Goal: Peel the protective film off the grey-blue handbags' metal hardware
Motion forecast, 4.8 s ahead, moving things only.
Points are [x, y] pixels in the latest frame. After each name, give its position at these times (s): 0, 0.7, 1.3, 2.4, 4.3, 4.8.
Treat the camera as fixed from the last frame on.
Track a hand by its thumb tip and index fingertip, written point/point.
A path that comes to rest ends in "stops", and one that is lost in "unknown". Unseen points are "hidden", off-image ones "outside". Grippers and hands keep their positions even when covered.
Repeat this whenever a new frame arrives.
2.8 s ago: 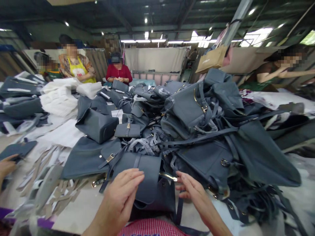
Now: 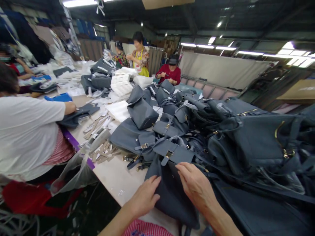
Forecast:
left hand: [156, 197]/[160, 177] [167, 192]/[175, 187] [174, 192]/[177, 190] [177, 210]/[177, 213] unknown
right hand: [181, 172]/[175, 169] [190, 180]/[187, 179] [187, 182]/[181, 178] [184, 181]/[179, 177] outside unknown

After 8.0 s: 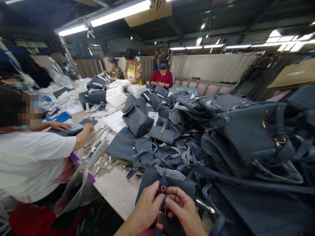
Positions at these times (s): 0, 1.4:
right hand: [165, 198]/[165, 195] [168, 207]/[167, 204]

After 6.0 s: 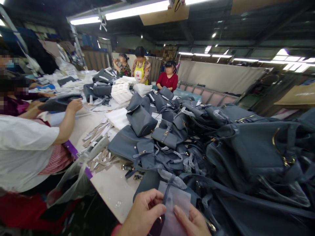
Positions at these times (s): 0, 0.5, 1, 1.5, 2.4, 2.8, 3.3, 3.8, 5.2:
grey-blue leather hang tag with gold ring: [159, 220] [160, 220] [159, 213] [157, 211] [156, 209] [156, 208] [158, 207] [167, 212] [186, 206]
translucent white wrapping sheet: [174, 208] [169, 214] [163, 212] [159, 212] [159, 207] [160, 211] [159, 206] [168, 216] [188, 209]
left hand: [165, 209]/[164, 209] [161, 208]/[160, 201] [154, 212]/[154, 214] [154, 215]/[149, 215] [151, 215]/[148, 212] [151, 215]/[148, 216] [151, 217]/[156, 219] [150, 207]/[154, 207] [185, 196]/[184, 198]
right hand: [173, 207]/[167, 202] [166, 215]/[160, 206] [163, 212]/[160, 203] [167, 191]/[166, 191] [167, 185]/[163, 181] [166, 187]/[167, 188] [164, 188]/[166, 181] [168, 186]/[170, 192] unknown

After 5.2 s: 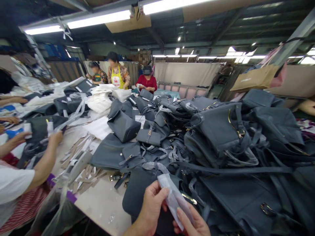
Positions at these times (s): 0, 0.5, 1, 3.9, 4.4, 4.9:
grey-blue leather hang tag with gold ring: [172, 198] [164, 196] [156, 202] hidden hidden [147, 203]
translucent white wrapping sheet: [174, 200] [165, 198] [157, 206] hidden hidden [147, 208]
left hand: [170, 188]/[171, 191] [162, 185]/[163, 181] [160, 191]/[162, 196] unknown

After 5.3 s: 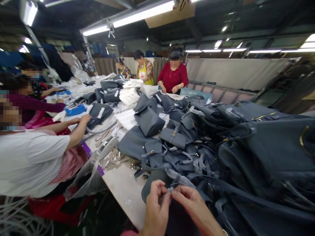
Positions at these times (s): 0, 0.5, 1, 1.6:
grey-blue leather hang tag with gold ring: [166, 200] [168, 200] [165, 202] [172, 216]
translucent white wrapping sheet: [164, 202] [167, 204] [165, 207] [171, 220]
left hand: [169, 192]/[167, 187] [171, 192]/[170, 193] [170, 191]/[162, 194] [175, 206]/[165, 197]
right hand: [171, 190]/[177, 203] [170, 190]/[176, 203] [168, 190]/[166, 182] [174, 192]/[171, 180]

